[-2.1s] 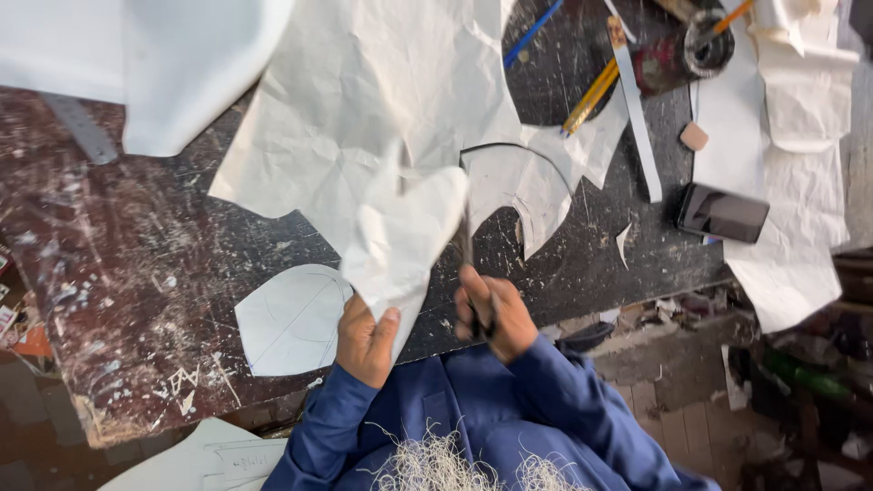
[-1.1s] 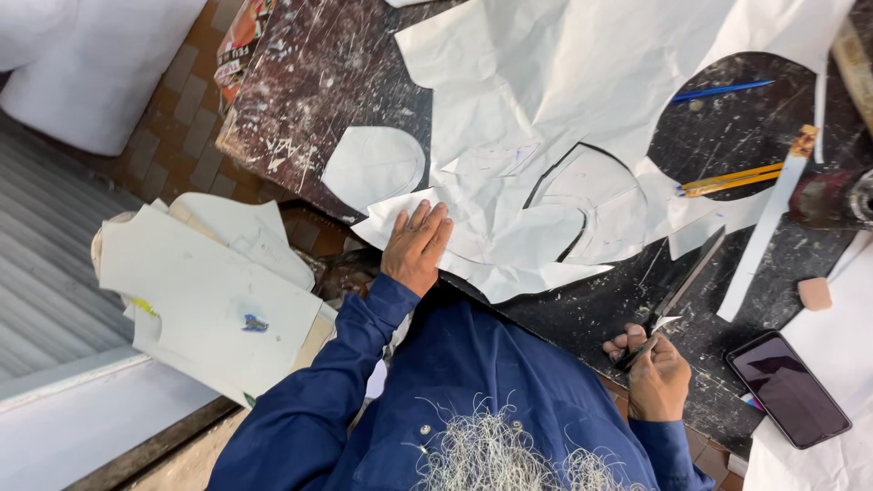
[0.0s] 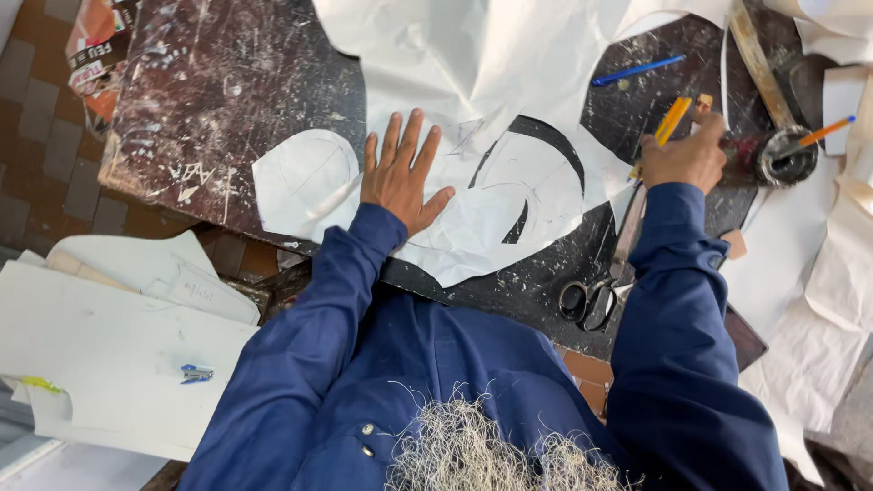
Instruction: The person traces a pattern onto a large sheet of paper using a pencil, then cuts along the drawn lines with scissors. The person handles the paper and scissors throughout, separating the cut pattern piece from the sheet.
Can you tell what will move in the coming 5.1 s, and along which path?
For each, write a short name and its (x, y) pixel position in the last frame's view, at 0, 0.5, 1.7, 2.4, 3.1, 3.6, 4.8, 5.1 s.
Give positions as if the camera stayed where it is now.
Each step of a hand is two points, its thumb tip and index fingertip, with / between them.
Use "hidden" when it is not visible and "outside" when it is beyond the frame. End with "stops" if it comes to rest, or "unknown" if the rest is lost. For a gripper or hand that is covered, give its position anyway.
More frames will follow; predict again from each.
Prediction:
bundle of yellow pencils: (664, 131) (538, 241) (519, 188) (471, 212) (439, 224) (441, 224) (497, 237) (511, 234)
large crumpled paper sheet: (477, 89) (499, 104) (461, 127) (482, 136) stops
left hand: (450, 189)/(435, 125) (435, 272)/(433, 224) (362, 287)/(349, 264) (445, 303)/(439, 260) (455, 307)/(450, 268) (455, 307)/(451, 267) (460, 308)/(458, 259) (460, 307)/(459, 258)
right hand: (646, 134)/(699, 112) (518, 237)/(517, 223) (488, 193)/(488, 178) (444, 224)/(442, 206) (414, 240)/(411, 219) (417, 239)/(415, 220) (469, 253)/(467, 235) (483, 252)/(482, 232)

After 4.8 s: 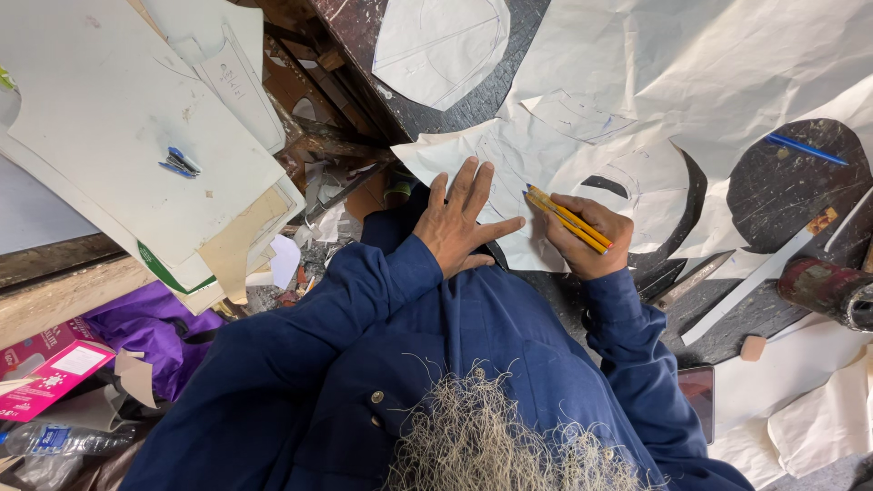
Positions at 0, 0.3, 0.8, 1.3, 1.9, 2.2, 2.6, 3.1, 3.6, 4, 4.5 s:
large metal scissors: (668, 296) (668, 296) (668, 296) (668, 296) (668, 296) (668, 296) (668, 296) (675, 336) (563, 357) (556, 329) (553, 324)
bundle of yellow pencils: (569, 220) (581, 226) (618, 257) (556, 263) (538, 250) (583, 312) (700, 322) stops
left hand: (489, 264)/(522, 216) (490, 263)/(524, 217) (488, 264)/(521, 218) (483, 269)/(521, 223) (483, 272)/(523, 224) (482, 267)/(522, 222) (498, 267)/(516, 221) (517, 274)/(527, 217) (513, 279)/(528, 222) (505, 253)/(538, 238) (512, 254)/(539, 242)
right hand: (548, 216)/(556, 198) (560, 225)/(569, 205) (602, 247)/(614, 229) (558, 255)/(572, 235) (537, 243)/(554, 221) (587, 295)/(610, 279) (660, 346)/(664, 343) (629, 349)/(622, 363) (580, 387)/(553, 402) (556, 354)/(541, 368) (547, 344)/(545, 372)

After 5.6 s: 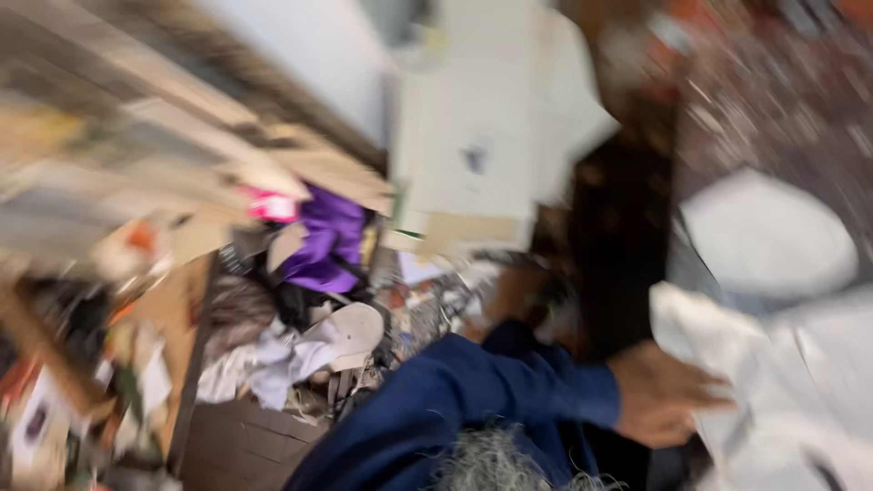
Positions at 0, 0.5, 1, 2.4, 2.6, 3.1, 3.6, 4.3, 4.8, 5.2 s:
large metal scissors: hidden hidden (739, 450) outside outside outside (754, 473) (759, 426) outside outside
cut paper pattern piece: hidden hidden hidden hidden hidden (721, 383) (721, 383) (721, 383) (710, 378) (704, 391)
left hand: (702, 437)/(753, 404) (746, 440)/(780, 386) (725, 411)/(765, 347) (711, 411)/(748, 346) (709, 409)/(745, 344) (709, 411)/(746, 345) (714, 411)/(744, 342) (726, 412)/(743, 341) (724, 385)/(775, 396) (703, 378)/(737, 371)

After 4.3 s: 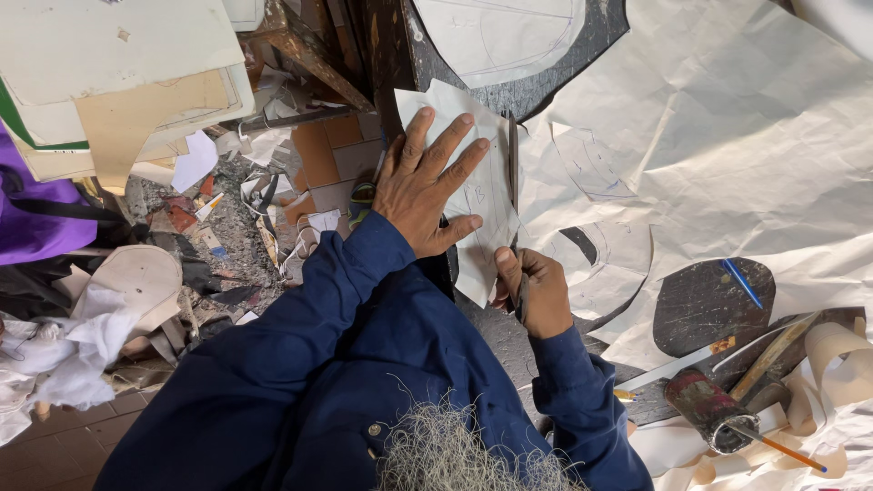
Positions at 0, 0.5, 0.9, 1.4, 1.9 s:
large metal scissors: (514, 218) (565, 338) (523, 395) (517, 385) (542, 361)
cut paper pattern piece: (475, 191) (467, 193) (466, 206) (755, 253) (825, 290)
left hand: (483, 222)/(484, 144) (479, 196)/(518, 189) (461, 196)/(486, 177) (730, 236)/(739, 161) (744, 302)/(820, 275)
right hand: (505, 249)/(503, 285) (546, 370)/(525, 377) (502, 419)/(480, 420) (483, 430)/(471, 396) (504, 401)/(491, 355)

